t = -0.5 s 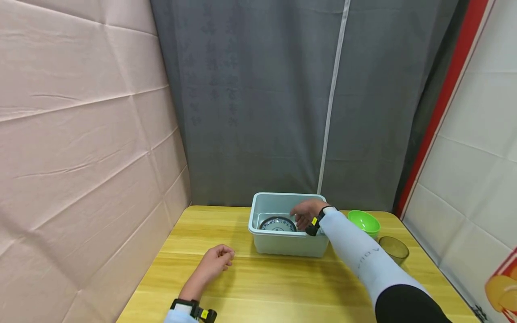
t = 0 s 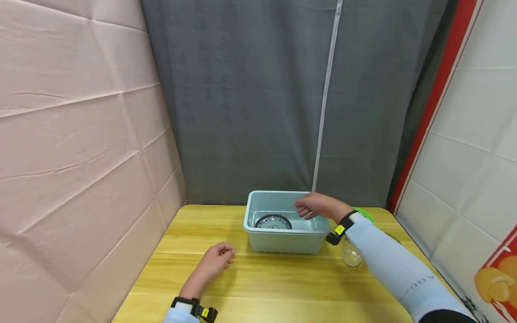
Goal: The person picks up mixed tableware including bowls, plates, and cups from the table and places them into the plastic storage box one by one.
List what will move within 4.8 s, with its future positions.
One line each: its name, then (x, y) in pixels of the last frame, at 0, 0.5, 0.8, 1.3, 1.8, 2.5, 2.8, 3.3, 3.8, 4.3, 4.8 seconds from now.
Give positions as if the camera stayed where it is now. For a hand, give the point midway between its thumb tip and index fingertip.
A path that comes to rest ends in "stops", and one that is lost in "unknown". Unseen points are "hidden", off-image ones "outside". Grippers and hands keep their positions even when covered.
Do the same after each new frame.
clear transparent cup: (351, 255) (351, 255) (351, 255) (351, 255) (351, 255) (351, 255) (351, 255) (357, 250) (358, 253) (348, 265) (322, 278)
left hand: (233, 253) (236, 253) (240, 253) (242, 253) (244, 254) (243, 256) (244, 256) (244, 256) (245, 256) (253, 258) (275, 262)
right hand: (296, 208) (330, 223) (339, 242) (335, 256) (345, 256) (363, 237) (363, 233) (364, 237) (361, 241) (346, 253) (321, 262)

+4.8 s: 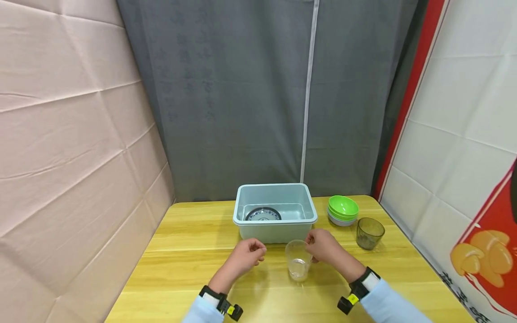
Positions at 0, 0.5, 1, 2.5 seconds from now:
clear transparent cup: (299, 260) (284, 262) (279, 260) (275, 233)
left hand: (265, 253) (274, 254) (268, 253) (261, 224)
right hand: (309, 250) (294, 252) (288, 251) (309, 258)

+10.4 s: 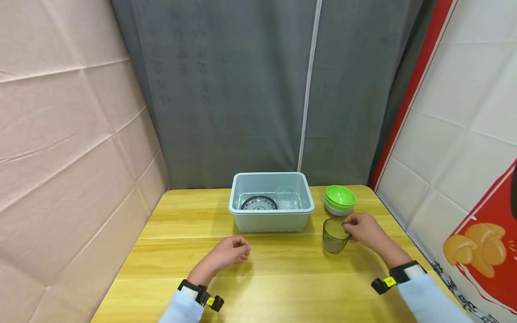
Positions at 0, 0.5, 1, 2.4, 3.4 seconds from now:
smoky tinted cup: (335, 235) (303, 245) (281, 247) (267, 251) (275, 198)
left hand: (249, 251) (259, 249) (268, 242) (257, 241) (266, 188)
right hand: (345, 229) (312, 239) (291, 239) (284, 243) (310, 249)

